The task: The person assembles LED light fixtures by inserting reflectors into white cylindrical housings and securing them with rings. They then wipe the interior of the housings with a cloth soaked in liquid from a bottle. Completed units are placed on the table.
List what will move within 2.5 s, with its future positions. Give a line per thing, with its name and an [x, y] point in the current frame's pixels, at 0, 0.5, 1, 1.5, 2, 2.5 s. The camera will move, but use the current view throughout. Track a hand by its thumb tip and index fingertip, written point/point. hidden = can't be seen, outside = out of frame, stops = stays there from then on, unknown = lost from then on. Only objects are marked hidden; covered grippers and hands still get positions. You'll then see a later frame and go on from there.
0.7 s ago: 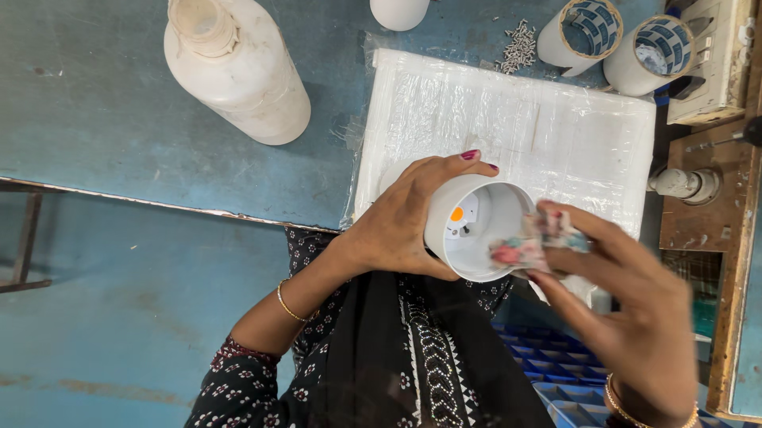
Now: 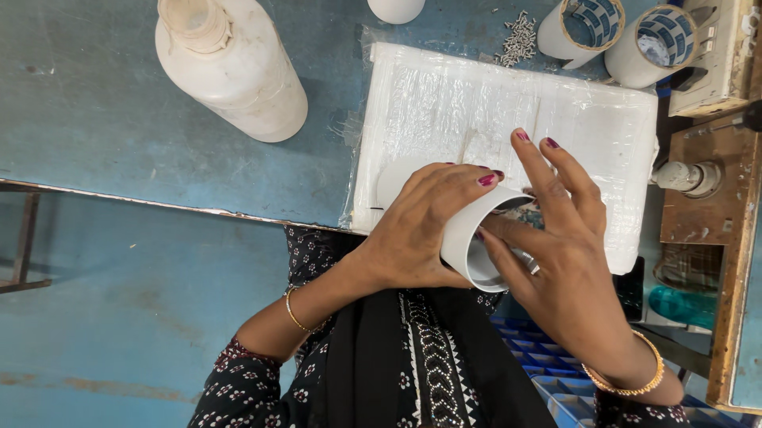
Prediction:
white cylindrical LED housing: [481, 235] [465, 246] [478, 258] [454, 253] [444, 246] [426, 257]
patterned wiping cloth: [519, 219] [505, 241] [521, 260] [511, 284] [495, 249] [456, 251]
left hand: [484, 291]/[486, 182] [459, 288]/[478, 181] [472, 278]/[466, 236] [459, 262]/[417, 225] [453, 258]/[401, 215] [406, 296]/[411, 178]
right hand: [488, 246]/[486, 228] [483, 278]/[475, 257] [488, 285]/[480, 269] [527, 295]/[504, 282] [477, 277]/[485, 259] [443, 280]/[435, 262]

